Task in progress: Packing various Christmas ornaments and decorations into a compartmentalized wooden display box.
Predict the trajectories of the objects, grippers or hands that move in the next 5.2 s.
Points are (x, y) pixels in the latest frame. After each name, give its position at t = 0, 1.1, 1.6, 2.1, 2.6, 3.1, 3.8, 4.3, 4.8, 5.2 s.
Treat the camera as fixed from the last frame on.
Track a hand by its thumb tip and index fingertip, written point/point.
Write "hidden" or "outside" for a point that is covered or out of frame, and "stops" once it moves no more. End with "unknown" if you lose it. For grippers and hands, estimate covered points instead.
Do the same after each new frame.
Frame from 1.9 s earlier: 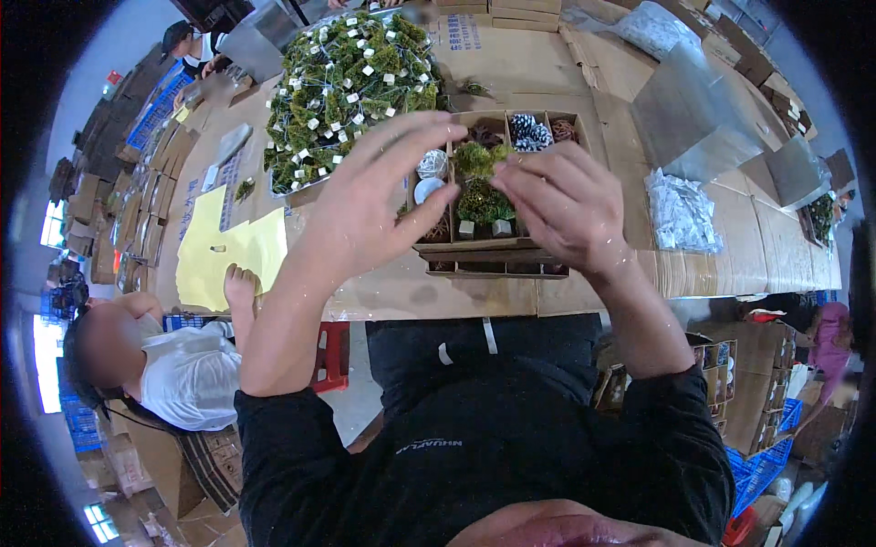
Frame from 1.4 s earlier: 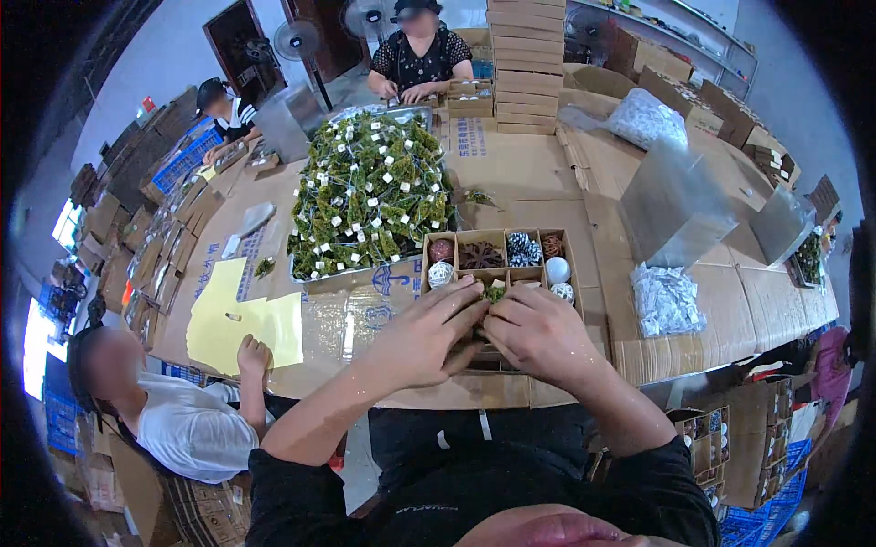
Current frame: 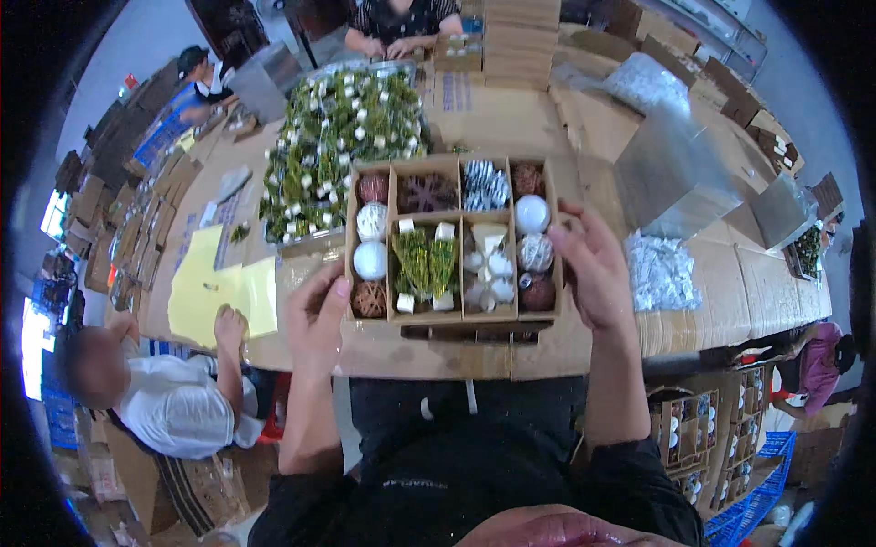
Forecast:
compartmented cardboard ornament box: (452, 239) (555, 156) (509, 222) (488, 231) stops
small white sachet: hidden hidden hidden hidden hidden (667, 244) (487, 267) stops
left hand: (341, 281)/(339, 261) (336, 290)/(343, 267) (360, 290)/(355, 263) (362, 300)/(363, 281) (375, 292)/(375, 273) (369, 296)/(371, 281) (427, 309)/(430, 279) (447, 307)/(439, 288) (441, 296)/(440, 286) (445, 296)/(443, 287)
right hand: (555, 228)/(553, 203) (634, 207)/(614, 207) (614, 223)/(594, 227) (649, 270)/(657, 266) (648, 268)/(652, 269) (667, 245)/(670, 236) (524, 263)/(506, 248) (511, 277)/(497, 263) (690, 147)/(707, 147) (701, 150)/(713, 159)

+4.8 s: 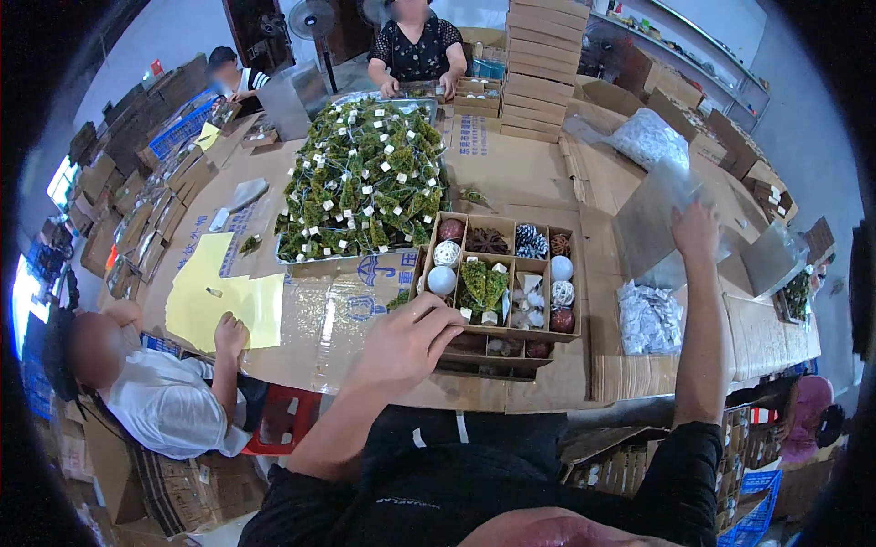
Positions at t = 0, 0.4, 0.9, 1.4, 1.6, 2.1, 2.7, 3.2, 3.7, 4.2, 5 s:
compartmented cardboard ornament box: (501, 276) (501, 276) (501, 276) (501, 276) (501, 276) (494, 269) (493, 274) (491, 288) stops
clear plastic box lid: hidden (668, 222) (553, 242) (511, 263) (508, 258) (492, 257) (493, 265) (491, 282) (491, 283) (489, 289) (487, 291)
left hand: (456, 330)/(456, 321) (459, 330)/(458, 322) (437, 288)/(401, 193) (437, 270)/(425, 250) (428, 282)/(415, 256) (417, 295)/(408, 262) (412, 287)/(401, 268) (411, 272)/(401, 295) (428, 266)/(413, 274) (426, 248)/(412, 252) (428, 232)/(424, 233)
right hand: (684, 204)/(700, 204) (694, 207)/(704, 214) (741, 201)/(713, 185) (575, 196)/(576, 194) (560, 192)/(560, 194) (536, 179)/(536, 194) (529, 192)/(519, 197) (528, 217)/(530, 224) (515, 231)/(538, 239) (488, 250)/(532, 236) (476, 256)/(521, 232)

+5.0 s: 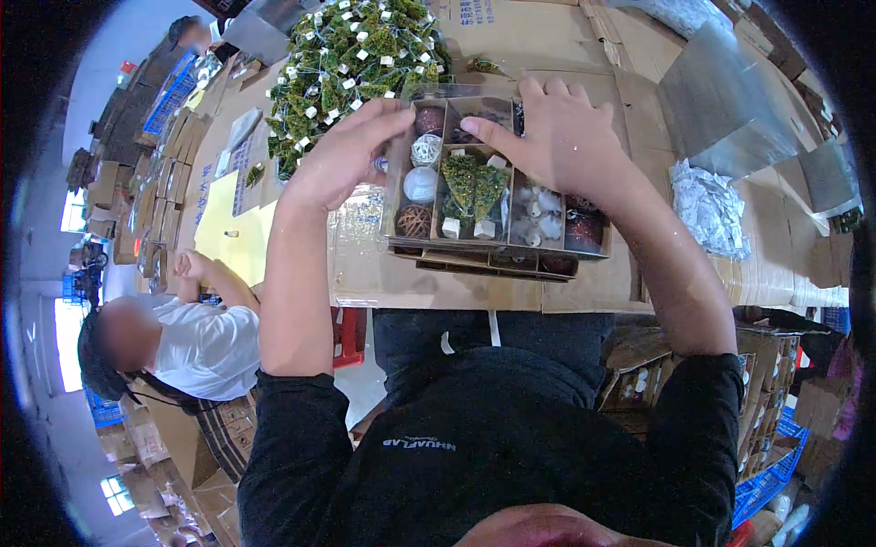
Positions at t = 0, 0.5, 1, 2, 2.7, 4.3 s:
compartmented cardboard ornament box: (501, 175) (496, 178) (502, 178) (502, 182) (275, 228) (183, 306)
compartmented cardboard ornament box: (486, 263) (486, 263) (486, 263) (486, 263) (486, 263) (555, 183)
clear plastic box lid: (498, 171) (494, 174) (502, 173) (499, 181) (278, 223) (183, 307)
small green sprig: hidden hidden hidden hidden (386, 209) (402, 197)
left hand: (407, 111)/(411, 114) (406, 94)/(411, 102) (405, 91)/(413, 100) (422, 170)/(414, 158) (243, 284)/(257, 267) (413, 196)/(406, 192)
right hand: (472, 129)/(535, 95) (473, 130)/(532, 91) (475, 128)/(530, 92) (614, 131)/(605, 154) (699, 156)/(670, 140) (644, 210)/(641, 204)

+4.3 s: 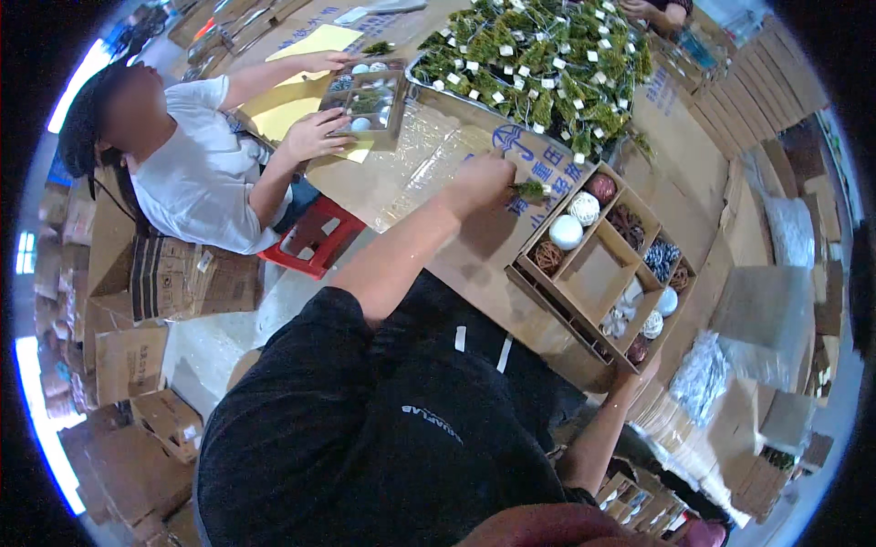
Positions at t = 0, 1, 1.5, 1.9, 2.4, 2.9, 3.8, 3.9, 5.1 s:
small green sprig: (528, 190) (480, 204) (450, 186) (450, 181) (443, 182) hidden hidden hidden hidden
bunch of miniature green trees: hidden hidden hidden hidden hidden (585, 31) (638, 244) (641, 247) (625, 251)
left hand: (513, 189)/(509, 180) (474, 218)/(468, 160) (475, 237)/(464, 187) (482, 233)/(474, 186) (485, 234)/(471, 181) (480, 220)/(466, 167) (670, 206)/(686, 198) (674, 209)/(689, 200) (649, 317)/(654, 272)
right hand: (654, 339)/(653, 332) (743, 242)/(734, 237) (596, 70)/(602, 74) (567, 42)/(560, 36) outside outside/(591, 1) (694, 236)/(685, 204) (695, 238)/(685, 207) (735, 288)/(729, 269)

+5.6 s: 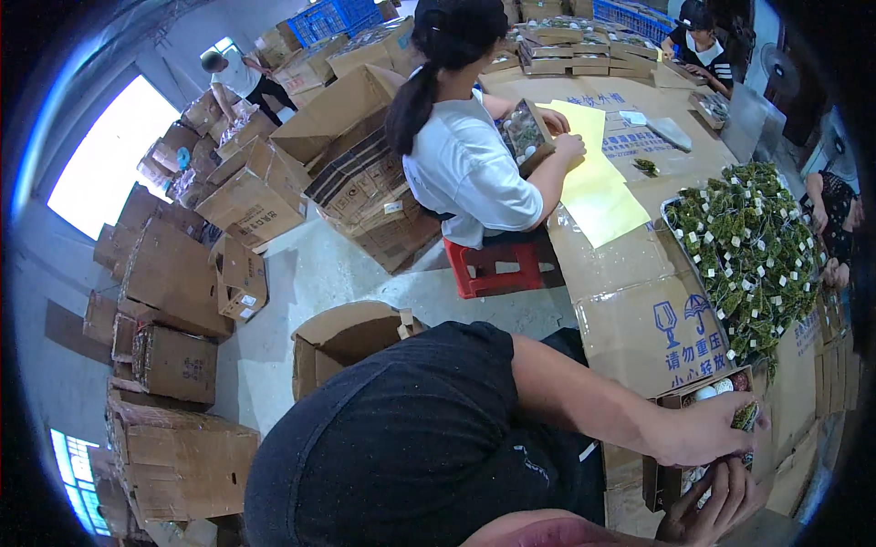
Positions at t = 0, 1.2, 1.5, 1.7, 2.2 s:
bunch of miniature green trees: (745, 416) (729, 429) (725, 431) (721, 437) (682, 426)
left hand: (749, 451)/(760, 424) (735, 467)/(765, 440) (710, 461)/(754, 412) (697, 464)/(734, 441) (665, 452)/(691, 439)
right hand: (711, 470)/(722, 460) (750, 469)/(755, 455) (757, 439)/(754, 430) (748, 445)/(745, 435) (702, 428)/(703, 426)

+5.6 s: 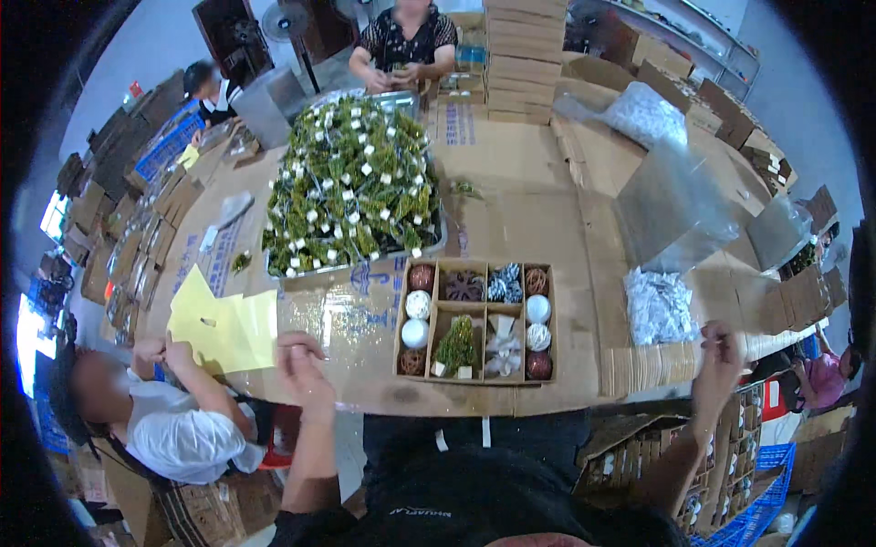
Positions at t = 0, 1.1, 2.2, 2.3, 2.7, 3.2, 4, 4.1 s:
left hand: (285, 350)/(291, 345) (380, 355)/(379, 354) stops
right hand: (716, 333)/(714, 328) (655, 310)/(669, 304) (655, 322)/(672, 298) (656, 321)/(673, 297) (658, 317)/(670, 298) (662, 311)/(674, 296) stops

